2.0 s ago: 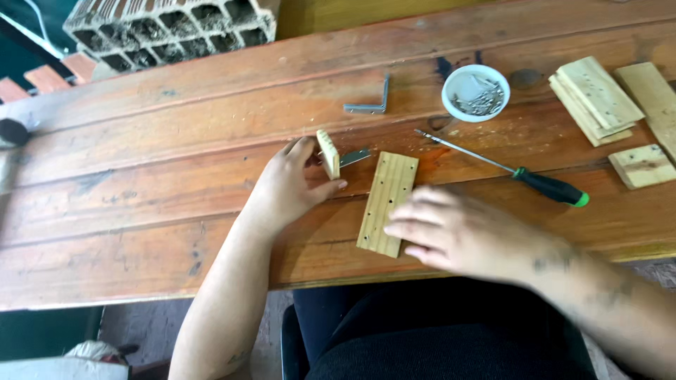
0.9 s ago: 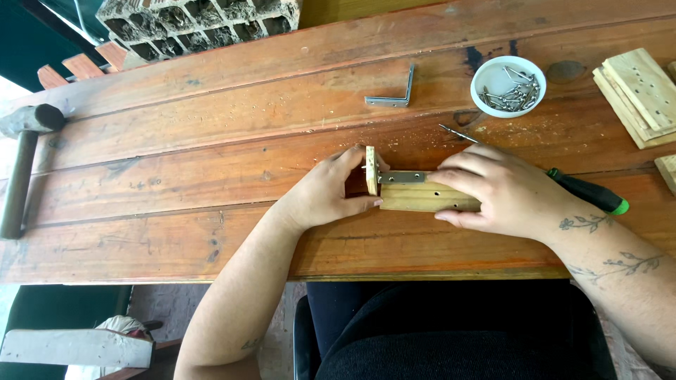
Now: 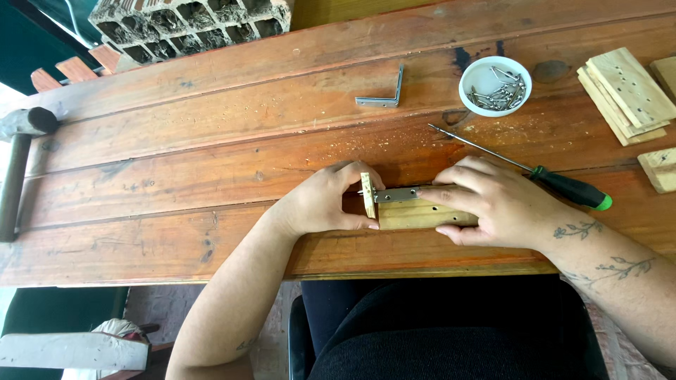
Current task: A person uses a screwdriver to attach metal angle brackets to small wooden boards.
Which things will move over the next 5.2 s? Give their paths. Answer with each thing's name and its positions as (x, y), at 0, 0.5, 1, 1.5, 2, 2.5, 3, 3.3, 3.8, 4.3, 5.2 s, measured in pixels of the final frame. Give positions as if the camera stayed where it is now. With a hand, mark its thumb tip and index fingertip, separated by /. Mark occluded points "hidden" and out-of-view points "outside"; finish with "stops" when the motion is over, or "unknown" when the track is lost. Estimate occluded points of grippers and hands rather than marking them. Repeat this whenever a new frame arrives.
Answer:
small metal screw: hidden hidden hidden hidden hidden hidden hidden hidden hidden (449, 123) (419, 142)
left hand: (378, 229)/(378, 192) (377, 226)/(381, 195) (381, 223)/(386, 181) (382, 228)/(386, 177) (383, 223)/(385, 182) (383, 223)/(384, 181) (381, 223)/(384, 182) (380, 222)/(385, 181) (381, 221)/(383, 181) (382, 221)/(385, 187) (382, 220)/(383, 177)
right hand: (436, 229)/(420, 195) (435, 229)/(417, 195) (436, 221)/(421, 191) (436, 214)/(420, 184) (436, 214)/(418, 185) (436, 215)/(420, 185) (493, 155)/(481, 148) (497, 92)/(493, 92) (500, 94)/(502, 107) (466, 124)/(465, 133) (426, 140)/(422, 135)

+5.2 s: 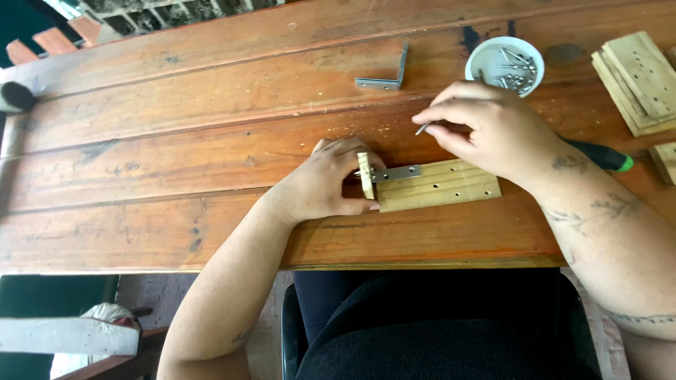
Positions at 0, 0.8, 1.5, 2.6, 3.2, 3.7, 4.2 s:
small metal screw: (421, 130) (415, 148) (411, 167) (404, 166) (384, 176) hidden hidden
left hand: (380, 211)/(382, 166) (382, 214)/(382, 169) (384, 214)/(385, 167) (383, 213)/(386, 165) (382, 212)/(374, 173) stops
right hand: (430, 128)/(425, 122) (420, 146)/(413, 147) (417, 159)/(407, 157) (412, 167)/(404, 160) (388, 177)/(394, 174) (390, 174)/(391, 174) (392, 174)/(399, 168)

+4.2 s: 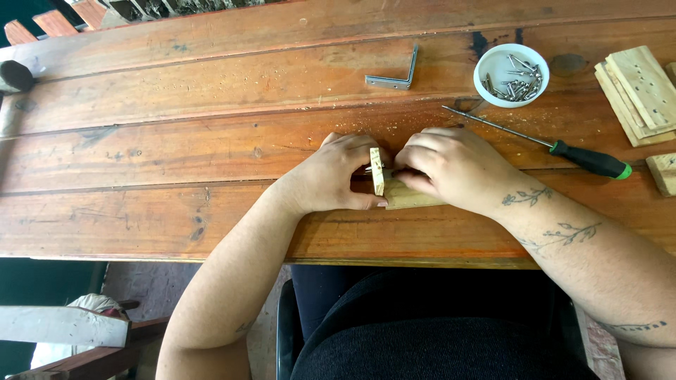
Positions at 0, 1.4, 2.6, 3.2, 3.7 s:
long wooden board with drilled holes: (425, 199) (433, 185) (442, 188) stops
left hand: (389, 209)/(377, 172) (387, 206)/(388, 159) (386, 208)/(379, 166) stops
right hand: (399, 173)/(406, 166) (417, 209)/(409, 161) (395, 172)/(398, 168) (398, 169)/(402, 168) (395, 177)/(401, 169)

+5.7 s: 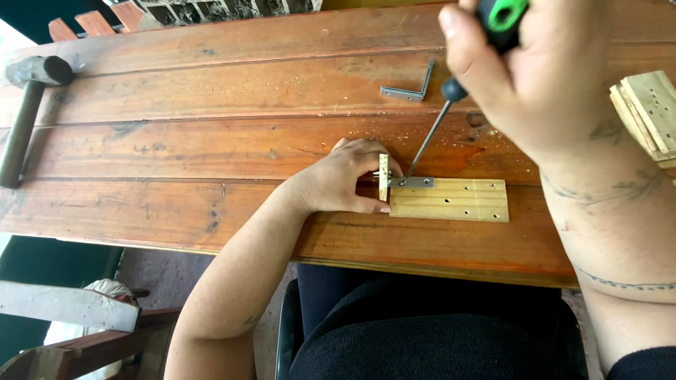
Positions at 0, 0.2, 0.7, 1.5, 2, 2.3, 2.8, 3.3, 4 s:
screwdriver with black and green handle: (453, 92) (440, 104) (420, 114) (427, 99) (431, 105) (429, 110) (425, 122) (431, 107) (435, 108)
right hand: (454, 8)/(478, 8) (431, 34)/(451, 15) (406, 89)/(414, 35) (406, 55)/(431, 3) (425, 83)/(456, 35) (409, 87)/(428, 26) (402, 114)/(436, 48) (425, 108)/(427, 26) (424, 96)/(425, 26)

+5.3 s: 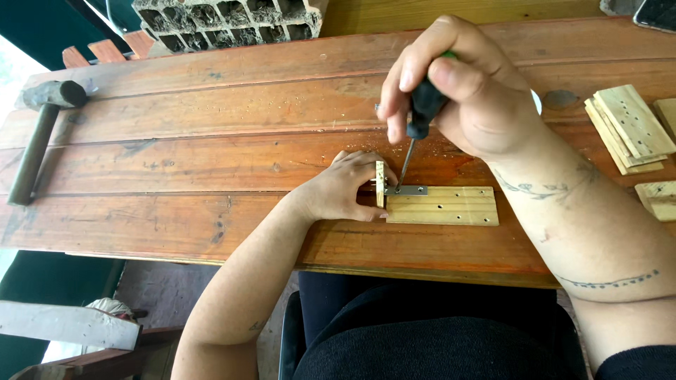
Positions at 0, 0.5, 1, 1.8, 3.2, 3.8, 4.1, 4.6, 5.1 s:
screwdriver with black and green handle: (416, 130) (415, 128) (416, 124) (411, 130) (432, 133) (436, 132) (425, 135) (429, 139) (447, 130)
right hand: (431, 68)/(412, 85) (423, 92)/(407, 73) (385, 97)/(430, 58) (482, 116)/(448, 121) (466, 129)/(453, 107) (455, 137)/(443, 96) (440, 137)/(443, 124) (430, 138)/(439, 118) (462, 134)/(463, 125)

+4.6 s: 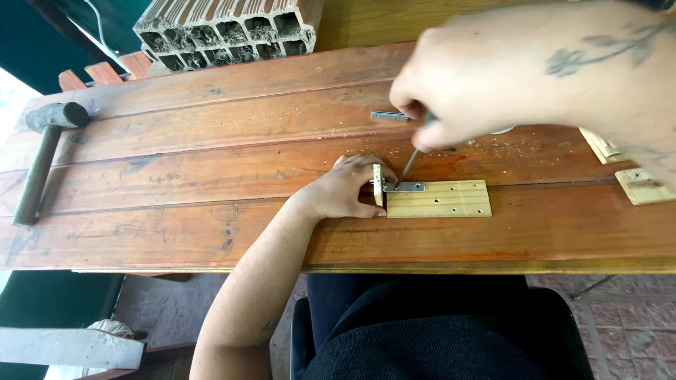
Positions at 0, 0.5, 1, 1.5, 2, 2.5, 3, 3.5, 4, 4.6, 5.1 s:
small wooden block with attached metal bracket: (378, 186) (382, 185) (382, 184) (382, 185) (385, 184) (381, 191) (378, 189) (366, 192) stops
long wooden board with drilled holes: (437, 198) (437, 198) (437, 198) (437, 198) (437, 198) (435, 196) (419, 155) (413, 155) (407, 143) (406, 138) (401, 156)
screwdriver with black and green handle: (425, 137) (440, 129) (455, 138) (429, 135) (438, 131) (435, 156) (489, 194) (469, 215) (459, 220) (485, 210) (431, 152)
small metal screw: (396, 188) (396, 187) (396, 187) (395, 188) (397, 187) (392, 184) (383, 163) (373, 165) (367, 165) hidden hidden
left hand: (383, 216)/(394, 184) (390, 224)/(395, 185) (390, 224)/(394, 186) (390, 223)/(394, 186) (393, 224)/(397, 186) (389, 223)/(395, 183) (374, 186)/(381, 154) (375, 219)/(378, 145) (357, 171)/(363, 159) (359, 164)/(352, 157) (370, 226)/(346, 167)
right hand: (425, 136)/(432, 118) (453, 131)/(454, 124) (457, 136)/(474, 124) (443, 136)/(435, 128) (434, 128)/(471, 120) (474, 147)/(466, 144) (525, 208)/(501, 196) (484, 233)/(472, 209) (473, 236)/(460, 213) (494, 232)/(490, 198) (434, 162)/(433, 143)

